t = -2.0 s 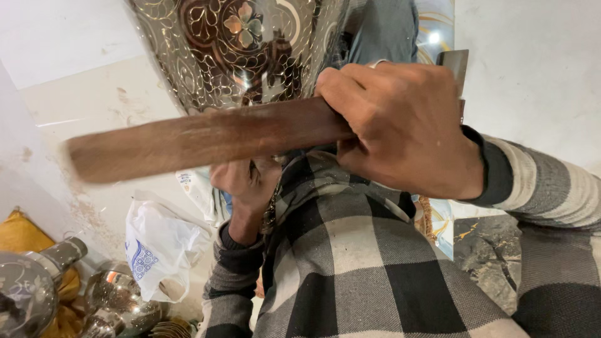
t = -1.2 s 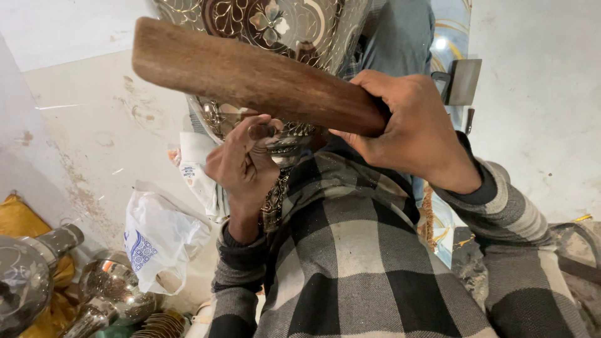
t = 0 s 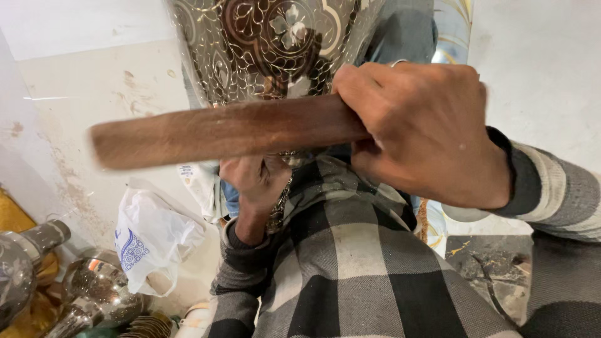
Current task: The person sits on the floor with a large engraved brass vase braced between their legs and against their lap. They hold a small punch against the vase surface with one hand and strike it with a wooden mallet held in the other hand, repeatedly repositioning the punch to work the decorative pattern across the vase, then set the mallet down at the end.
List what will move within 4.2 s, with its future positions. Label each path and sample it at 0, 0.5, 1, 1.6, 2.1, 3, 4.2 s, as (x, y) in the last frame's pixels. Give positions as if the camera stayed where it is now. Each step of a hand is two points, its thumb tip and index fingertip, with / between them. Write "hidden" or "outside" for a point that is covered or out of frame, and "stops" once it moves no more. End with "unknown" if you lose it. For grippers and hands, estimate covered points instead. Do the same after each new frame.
flat wooden mallet: (239, 130) (434, 47) (408, 101) (401, 123) (363, 105) (255, 136) (306, 128)
small dark engraving punch: hidden (202, 161) (241, 178) (274, 140) (315, 139) hidden hidden
left hand: (273, 152)/(280, 143) (227, 155)/(202, 143) (268, 178)/(245, 166) (296, 155)/(288, 141) (311, 133)/(306, 117) (293, 178)/(274, 155) (283, 161)/(291, 159)
right hand: (360, 132)/(357, 104) (381, 114)/(395, 104) (367, 138)/(377, 126) (357, 165)/(368, 145) (382, 149)/(397, 128) (406, 138)/(404, 108) (416, 129)/(413, 106)

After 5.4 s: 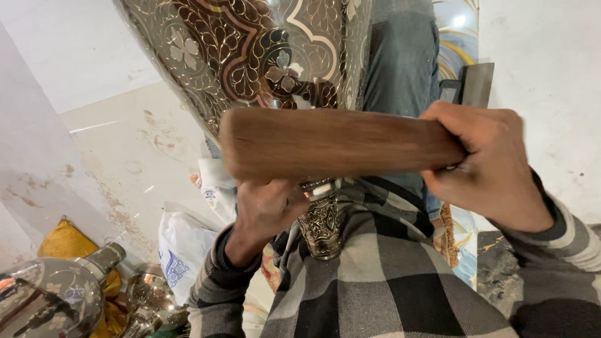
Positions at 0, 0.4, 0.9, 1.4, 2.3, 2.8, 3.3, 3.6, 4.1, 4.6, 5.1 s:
flat wooden mallet: (343, 144) (351, 129) (368, 128) (401, 122) (400, 138) (527, 171) (526, 180) (515, 155) (500, 116) (239, 113) (236, 140)
small dark engraving punch: hidden (328, 162) (336, 159) (347, 155) (354, 161) (359, 165) (357, 166) (358, 166) (276, 153) hidden hidden
left hand: (297, 190)/(299, 171) (298, 185)/(304, 147) (299, 181)/(320, 152) (303, 172)/(335, 146) (320, 167)/(347, 149) (323, 169)/(346, 148) (318, 170)/(346, 150) (324, 164)/(346, 151) (289, 153)/(279, 139) (286, 159)/(286, 154) (288, 157)/(288, 149)
right hand: (423, 160)/(423, 139) (423, 150)/(427, 131) (427, 158)/(429, 138) (427, 173)/(422, 153) (431, 168)/(440, 160) (419, 176)/(440, 169) (417, 180)/(445, 173) (411, 179)/(431, 170) (395, 195)/(400, 168) (377, 162)/(382, 131) (386, 145)/(380, 117)

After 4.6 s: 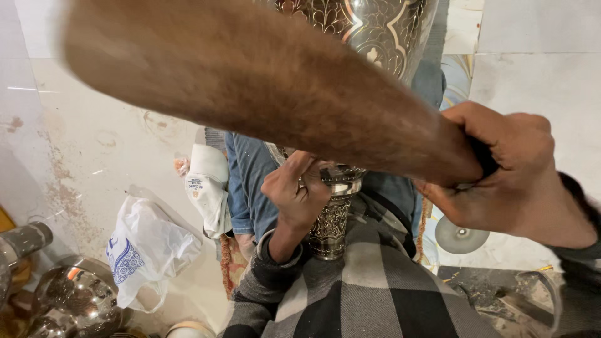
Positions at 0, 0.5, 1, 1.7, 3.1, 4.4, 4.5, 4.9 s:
flat wooden mallet: (291, 94) (279, 119) (287, 111) (342, 130) (374, 137) (535, 151) (406, 133) (472, 135)
small dark engraving punch: hidden hidden hidden hidden hidden (369, 156) (368, 156) (385, 155)
left hand: (307, 155)/(312, 149) (310, 153)/(316, 145) (321, 151)/(326, 153) (317, 158)/(329, 141) (324, 167)/(337, 157) (340, 173)/(364, 140) (340, 167)/(368, 140) (340, 150)/(383, 138)
right hand: (410, 168)/(427, 139) (424, 153)/(432, 125) (404, 176)/(420, 143) (456, 164)/(460, 136) (440, 177)/(439, 148) (432, 171)/(462, 158) (431, 173)/(446, 160) (439, 176)/(456, 177)

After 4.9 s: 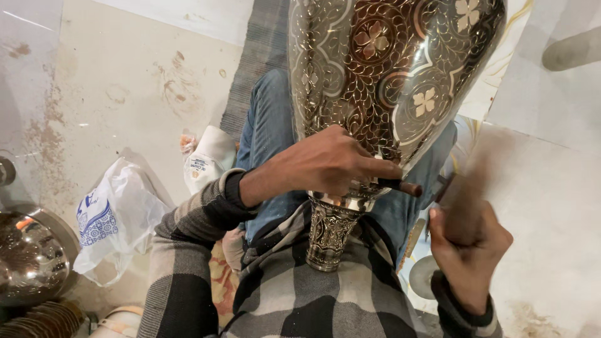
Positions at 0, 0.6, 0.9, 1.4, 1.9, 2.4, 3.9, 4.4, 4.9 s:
flat wooden mallet: (474, 188) (481, 195) (512, 203) (542, 257) (546, 276) (498, 209) (499, 215) (490, 232) (522, 256)
small dark engraving punch: (394, 184) (407, 189) (411, 191) (416, 194) (420, 195) (434, 180) (421, 184) (410, 190) (410, 193)
left hand: (353, 168)/(397, 168) (379, 171)/(416, 177) (387, 172)/(420, 180) (391, 172)/(419, 183) (393, 174)/(421, 189) (408, 165)/(430, 174) (394, 169)/(423, 177) (391, 171)/(417, 185) (386, 168)/(419, 189)
right hand: (436, 217)/(451, 221) (435, 224)/(448, 234) (432, 216)/(443, 234) (441, 231)/(464, 232) (444, 230)/(479, 240) (422, 239)/(436, 240) (417, 226)/(429, 231) (411, 221)/(419, 228) (420, 223)/(432, 227)

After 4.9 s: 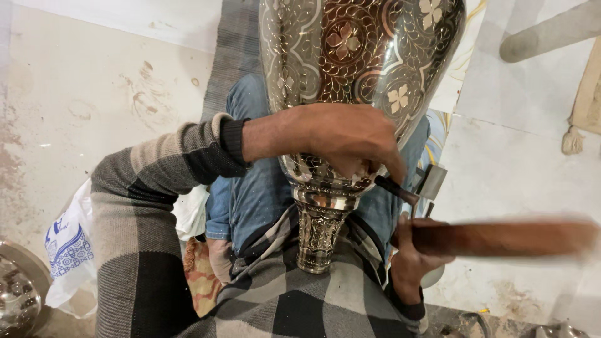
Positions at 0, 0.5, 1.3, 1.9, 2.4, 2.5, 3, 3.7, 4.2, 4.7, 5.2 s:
flat wooden mallet: (502, 239) (445, 198) (409, 152) (475, 150) (379, 153) (439, 154) (487, 179) (385, 183) (432, 204) (491, 241) (398, 168)
small dark engraving punch: (394, 189) (413, 167) (372, 164) (366, 169) (361, 167) (367, 171) (368, 174) (372, 181) (375, 186) (369, 189) (381, 140)
left hand: (369, 167)/(403, 185) (374, 141)/(421, 155) (327, 164)/(370, 150) (317, 172)/(366, 156) (318, 169)/(368, 153) (319, 170)/(369, 156) (321, 176)/(369, 161) (327, 167)/(367, 165) (331, 169)/(376, 171) (323, 161)/(366, 172) (375, 167)/(388, 133)
right hand: (406, 217)/(417, 220) (386, 220)/(394, 222) (387, 201)/(402, 195) (418, 191)/(424, 194) (411, 210)/(419, 195) (412, 197)/(424, 192) (411, 195)/(422, 203) (394, 222)/(405, 214) (393, 214)/(398, 220) (407, 218)/(423, 220) (367, 206)/(378, 206)

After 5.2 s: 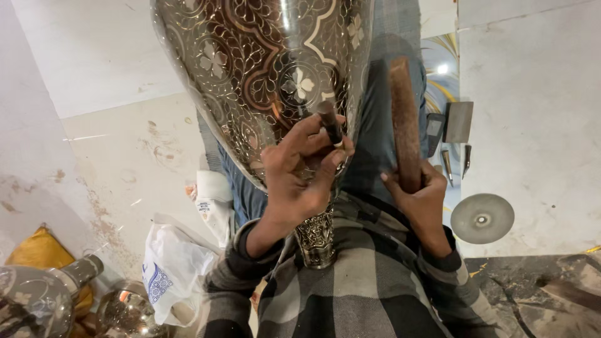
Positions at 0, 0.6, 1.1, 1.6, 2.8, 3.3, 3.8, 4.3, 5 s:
flat wooden mallet: (406, 125) (365, 108) (312, 159) (320, 149) (305, 144) (277, 155) (333, 127) (315, 123) (293, 160)
small dark engraving punch: (332, 125) (332, 156) hidden hidden hidden hidden hidden (299, 167) hidden
left hand: (339, 152)/(333, 116) (314, 162)/(328, 135) (322, 167)/(315, 149) (308, 163)/(308, 140) (302, 169)/(309, 156) (296, 167)/(306, 143) (302, 153)/(309, 133) (297, 160)/(298, 149) (311, 169)/(303, 145)
right hand: (384, 177)/(397, 172) (398, 156)/(409, 136) (421, 175)/(427, 153) (418, 163)/(427, 150) (425, 162)/(424, 139) (404, 180)/(412, 155) (427, 165)/(443, 145) (388, 166)/(390, 141) (391, 171)/(408, 144)

